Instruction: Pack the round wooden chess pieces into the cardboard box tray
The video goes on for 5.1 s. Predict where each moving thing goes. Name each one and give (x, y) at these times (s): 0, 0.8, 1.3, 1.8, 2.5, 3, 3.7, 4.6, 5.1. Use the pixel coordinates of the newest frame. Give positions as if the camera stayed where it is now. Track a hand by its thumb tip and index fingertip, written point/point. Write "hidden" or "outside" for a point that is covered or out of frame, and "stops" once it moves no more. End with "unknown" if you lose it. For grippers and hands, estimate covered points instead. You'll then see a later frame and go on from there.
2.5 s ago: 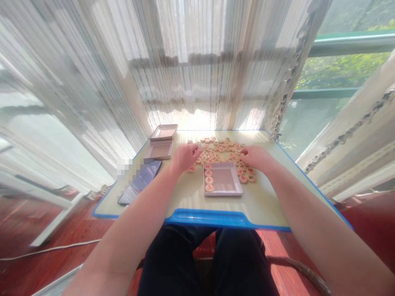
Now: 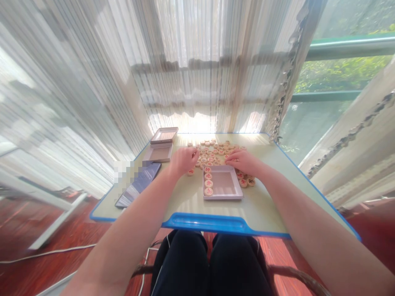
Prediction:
left hand: (198, 152)/(194, 160) (187, 144)/(192, 147) (192, 151)/(194, 153) (198, 154)/(200, 155) (203, 156)/(198, 164) (203, 156)/(199, 165) (202, 157)/(198, 165) (203, 158)/(197, 166) (200, 156)/(201, 157)
right hand: (228, 162)/(225, 163) (229, 161)/(225, 161) (230, 161)/(227, 156) (244, 159)/(240, 159) (255, 170)/(248, 165) (244, 170)/(243, 162) (246, 170)/(242, 163) (242, 162)/(243, 162) (243, 163)/(243, 160)

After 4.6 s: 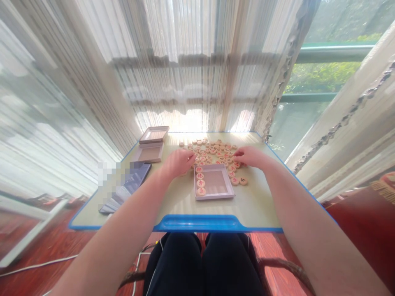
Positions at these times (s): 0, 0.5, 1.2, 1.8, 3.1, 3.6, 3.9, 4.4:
left hand: (195, 156)/(189, 165) (192, 155)/(193, 156) (190, 152)/(192, 152) (181, 158)/(189, 151) (182, 149)/(187, 148) (176, 149)/(181, 149) stops
right hand: (234, 160)/(234, 159) (235, 161)/(234, 157) (222, 152)/(218, 151) (220, 154)/(217, 153) (225, 150)/(217, 149) (222, 140)/(216, 140) (220, 148)/(215, 148) (224, 151)/(218, 147)

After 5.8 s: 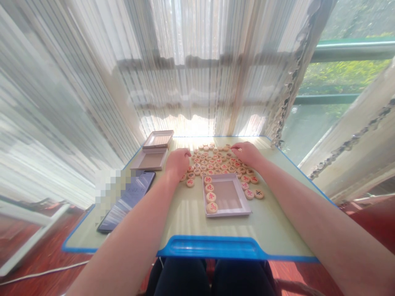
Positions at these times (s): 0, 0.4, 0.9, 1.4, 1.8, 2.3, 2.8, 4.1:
right hand: (234, 150)/(230, 149) (238, 153)/(234, 152) (236, 152)/(234, 150) (234, 156)/(228, 157) (235, 152)/(229, 148) (230, 154)/(225, 152) (230, 153)/(227, 150) (226, 157)/(220, 156)

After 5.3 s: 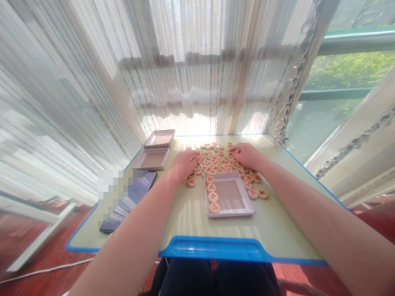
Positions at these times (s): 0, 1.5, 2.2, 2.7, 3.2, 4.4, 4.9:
round wooden chess piece with red character: hidden hidden (218, 152) (223, 184) (224, 188) (217, 182) (217, 180)
left hand: (195, 158)/(199, 155) (191, 162)/(198, 161) (189, 159)/(196, 159) (190, 161)/(197, 163) (194, 162)/(197, 167) stops
right hand: (235, 153)/(229, 152) (212, 153)/(210, 151) (217, 156)/(215, 154) (226, 186)/(220, 186) (226, 188)/(223, 191) (220, 183)/(219, 185) (219, 183)/(219, 183)

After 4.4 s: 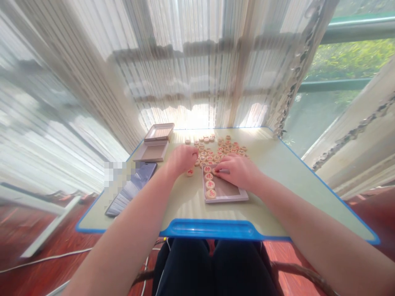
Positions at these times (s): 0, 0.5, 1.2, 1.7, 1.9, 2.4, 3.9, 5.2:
left hand: (193, 155)/(196, 161) (190, 155)/(195, 159) (192, 159)/(188, 160) (197, 154)/(199, 153) (199, 156)/(208, 155) (197, 161)/(210, 158) (191, 155)/(198, 152) (190, 153)/(198, 147)
right hand: (217, 172)/(216, 175) (216, 173)/(216, 173) (225, 160)/(222, 160) (234, 151)/(228, 148) (226, 156)/(222, 158) (228, 153)/(226, 159) (223, 151)/(219, 147) (228, 154)/(222, 156)

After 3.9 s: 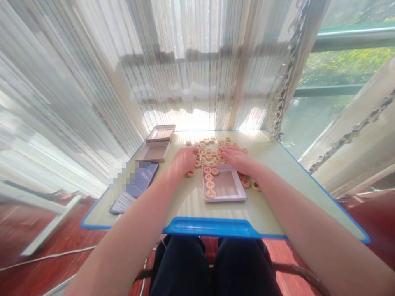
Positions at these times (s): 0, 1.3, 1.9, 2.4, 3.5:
round wooden chess piece with red character: hidden hidden (227, 156) (221, 150) (214, 159)
left hand: (191, 155)/(198, 153) (191, 153)/(199, 148) (192, 152)/(200, 150) (211, 152)/(209, 148) (212, 157)/(207, 162)
right hand: (223, 152)/(218, 148) (227, 155)/(221, 157) (226, 156)/(227, 157) (222, 153)/(219, 151) (215, 163)/(211, 157)

